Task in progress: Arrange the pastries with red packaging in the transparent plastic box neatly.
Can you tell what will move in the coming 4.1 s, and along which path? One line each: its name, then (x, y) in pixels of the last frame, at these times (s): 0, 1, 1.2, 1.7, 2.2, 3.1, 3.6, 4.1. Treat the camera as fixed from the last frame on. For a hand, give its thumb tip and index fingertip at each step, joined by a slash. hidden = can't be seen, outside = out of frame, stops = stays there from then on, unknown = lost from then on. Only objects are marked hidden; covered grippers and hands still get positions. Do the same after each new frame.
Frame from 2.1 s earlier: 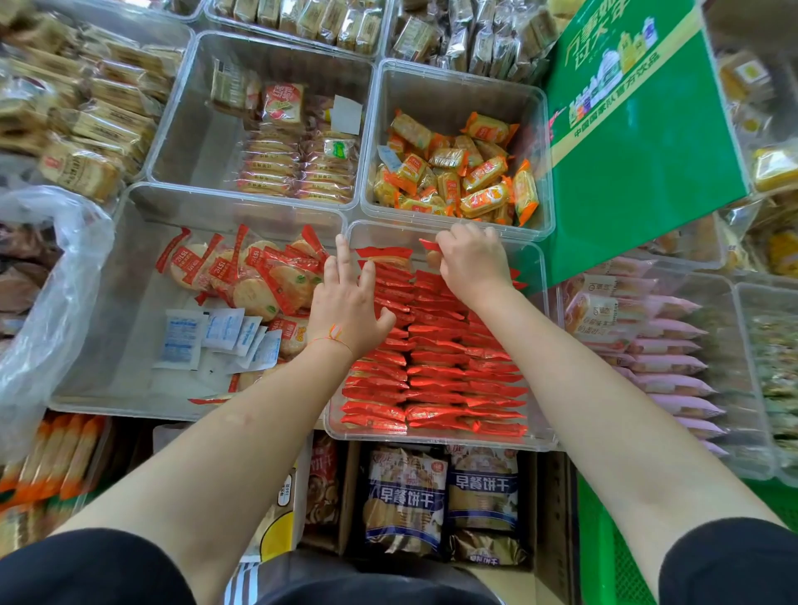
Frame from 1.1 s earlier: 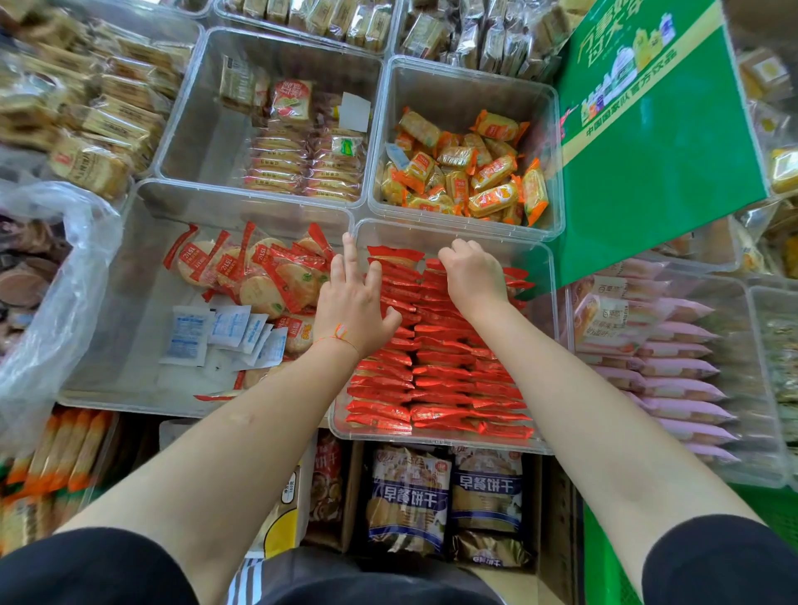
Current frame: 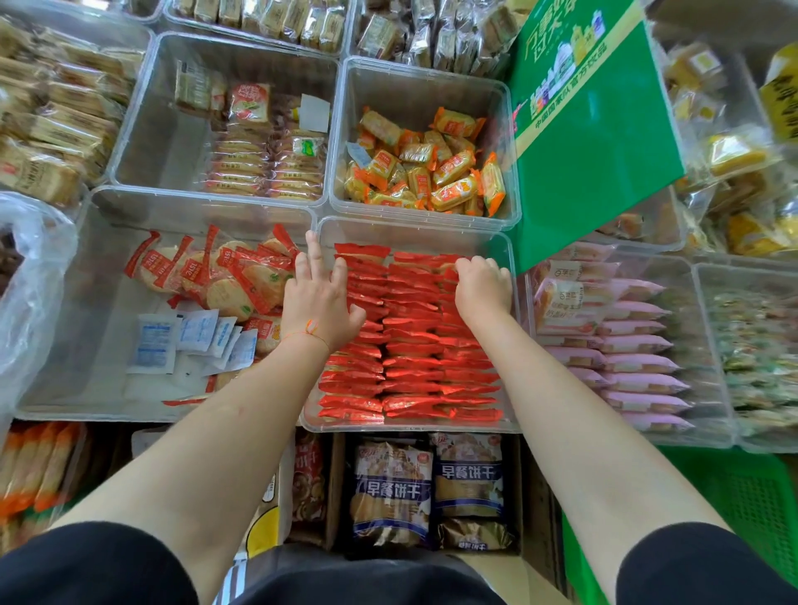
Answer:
left hand: (357, 302)/(335, 256) (438, 304)/(428, 268) (429, 315)/(426, 280) (411, 311)/(415, 283) (350, 333)/(349, 313) (353, 330)/(350, 304) (354, 333)/(348, 305) (431, 342)/(432, 301)
right hand: (473, 272)/(464, 268) (482, 281)/(469, 272) (475, 277)/(468, 271) (443, 311)/(449, 290) (432, 303)/(420, 302) (395, 304)/(400, 269) (482, 286)/(469, 274) (485, 289)/(473, 274)

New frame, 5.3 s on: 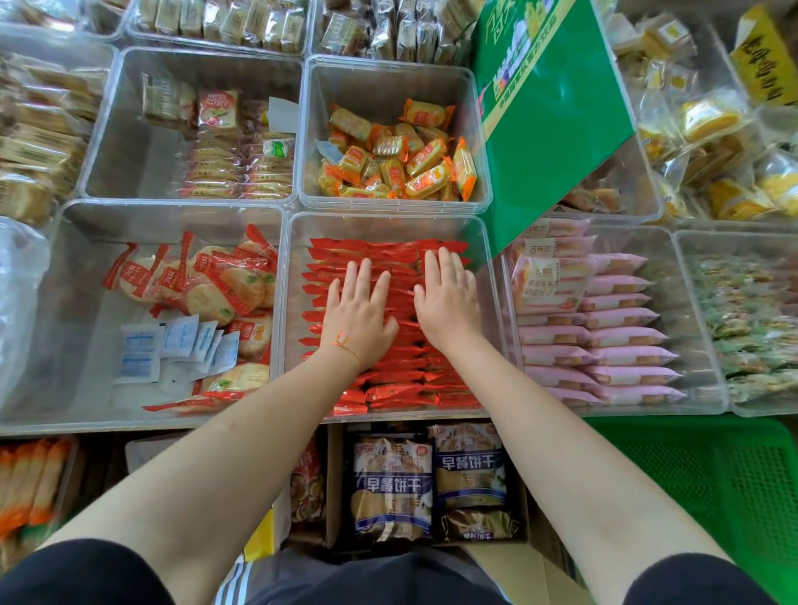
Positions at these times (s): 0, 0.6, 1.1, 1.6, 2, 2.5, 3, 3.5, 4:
left hand: (393, 312)/(384, 268) (369, 285)/(356, 249) (350, 338)/(342, 336) (352, 383)/(349, 383) (345, 374)/(337, 375) (374, 384)/(372, 373) (377, 374)/(375, 376) (358, 376)/(354, 380) (328, 376)/(322, 376)
right hand: (422, 284)/(435, 252) (375, 286)/(392, 251) (405, 329)/(404, 318) (402, 393)/(402, 381) (404, 370)/(419, 372) (413, 384)/(406, 387) (412, 375)/(411, 378) (408, 377)/(404, 383) (363, 375)/(362, 376)

